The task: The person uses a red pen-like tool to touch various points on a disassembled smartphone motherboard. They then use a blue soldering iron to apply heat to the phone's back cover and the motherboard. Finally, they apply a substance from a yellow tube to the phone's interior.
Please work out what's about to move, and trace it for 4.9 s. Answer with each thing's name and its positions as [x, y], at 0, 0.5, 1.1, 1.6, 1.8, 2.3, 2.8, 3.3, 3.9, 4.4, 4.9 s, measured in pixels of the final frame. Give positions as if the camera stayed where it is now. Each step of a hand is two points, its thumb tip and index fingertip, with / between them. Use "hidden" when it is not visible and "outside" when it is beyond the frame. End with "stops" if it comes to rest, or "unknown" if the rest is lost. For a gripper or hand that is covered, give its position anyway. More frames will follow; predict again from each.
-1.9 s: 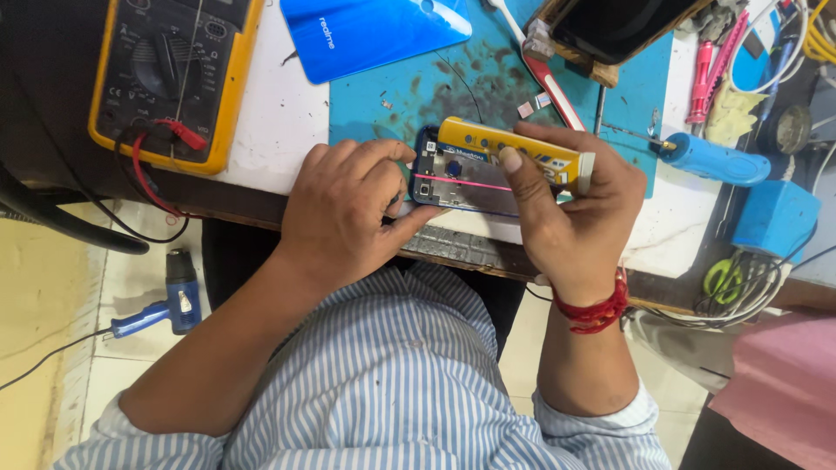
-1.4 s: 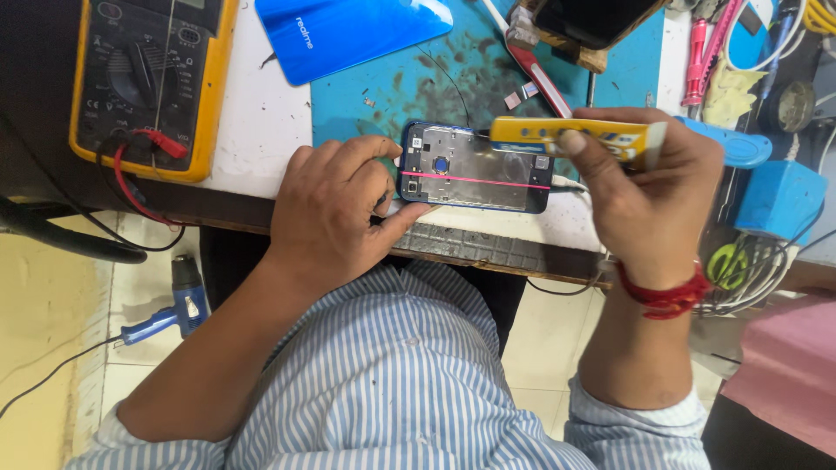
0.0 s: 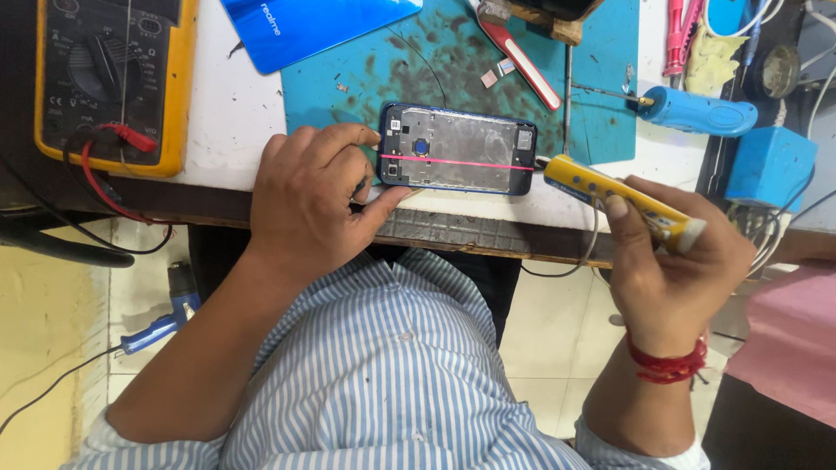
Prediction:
yellow glue tube: [619, 202] [602, 222] [518, 200] [430, 182] [415, 206] [447, 210] [542, 220] [594, 234] [640, 207] [456, 247] [452, 250]
left hand: [403, 199]/[354, 196] [404, 198]/[354, 196] [404, 198]/[353, 195] [394, 197]/[350, 194] [390, 197]/[353, 191] [391, 201]/[354, 192] [403, 197]/[353, 195] [404, 197]/[354, 195] [353, 178]/[332, 188] [318, 159]/[366, 164] [324, 173]/[373, 178]
right hand: [616, 202]/[635, 189] [600, 218]/[621, 208] [527, 203]/[539, 189] [437, 188]/[443, 168] [426, 225]/[427, 199] [455, 218]/[463, 199] [541, 220]/[551, 203] [593, 233]/[606, 222] [675, 231]/[663, 212] [502, 261]/[481, 234] [495, 263]/[475, 237]

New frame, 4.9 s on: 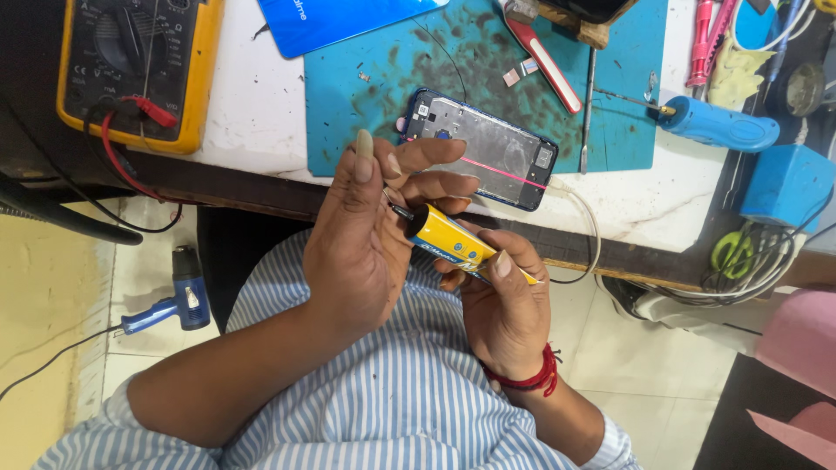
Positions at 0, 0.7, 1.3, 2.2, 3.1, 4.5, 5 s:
yellow glue tube: [466, 247] [465, 248] [457, 259] [461, 258] [682, 67] stops
left hand: [350, 159]/[399, 167] [352, 159]/[396, 169] [357, 154]/[394, 165] [389, 166]/[446, 157] [452, 236]/[458, 215] [461, 175]/[460, 174] [428, 187]/[417, 163]
right hand: [507, 263]/[488, 236] [504, 264]/[486, 237] [458, 295]/[478, 266] [457, 290]/[480, 262] [532, 189]/[544, 164] [498, 195]/[521, 170] [476, 205]/[516, 119]

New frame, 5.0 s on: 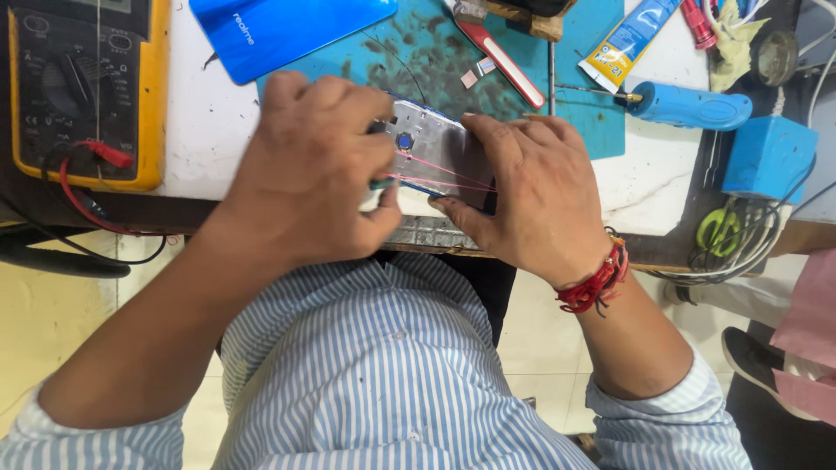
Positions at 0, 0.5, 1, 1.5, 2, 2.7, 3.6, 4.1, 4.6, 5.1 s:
opened smartphone body: [441, 154] [431, 135] [432, 135] [450, 145] [454, 150] [461, 158] [444, 159] stops
pink rubber band: [438, 175] [431, 163] [430, 154] [479, 213] [435, 252] [410, 194] [274, 77] [294, 92] stops
blue phone back cover: [290, 29] [290, 29] [290, 29] [290, 29] [290, 29] [290, 29] [290, 29] [319, 20] [389, 88] [463, 160]
left hand: [390, 193]/[375, 170] [405, 236]/[398, 222] [447, 249]/[454, 211] [460, 229]/[464, 162] [432, 262]/[453, 170] [406, 213]/[408, 187] [254, 119]/[254, 67] [322, 34]/[265, 8] unknown
right hand: [444, 206]/[471, 115] [438, 200]/[472, 124] [475, 225]/[484, 215] [499, 238]/[506, 234] [441, 282]/[443, 273] [424, 189]/[430, 178] [446, 214]/[472, 132] [468, 233]/[495, 208] [468, 244]/[497, 225] [477, 228]/[486, 170]

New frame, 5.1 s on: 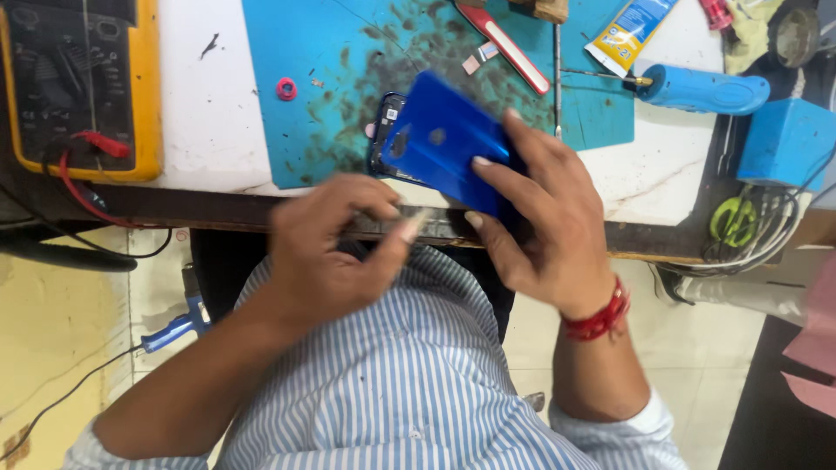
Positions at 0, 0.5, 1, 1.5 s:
blue phone back cover: [457, 150] [441, 146] [442, 147] [647, 85]
left hand: [407, 228]/[391, 221] [381, 199]/[364, 171] [375, 192]/[358, 165] [363, 188]/[344, 168]
right hand: [474, 220]/[479, 160] [470, 207]/[456, 154] [474, 205]/[463, 150] [672, 157]/[636, 107]

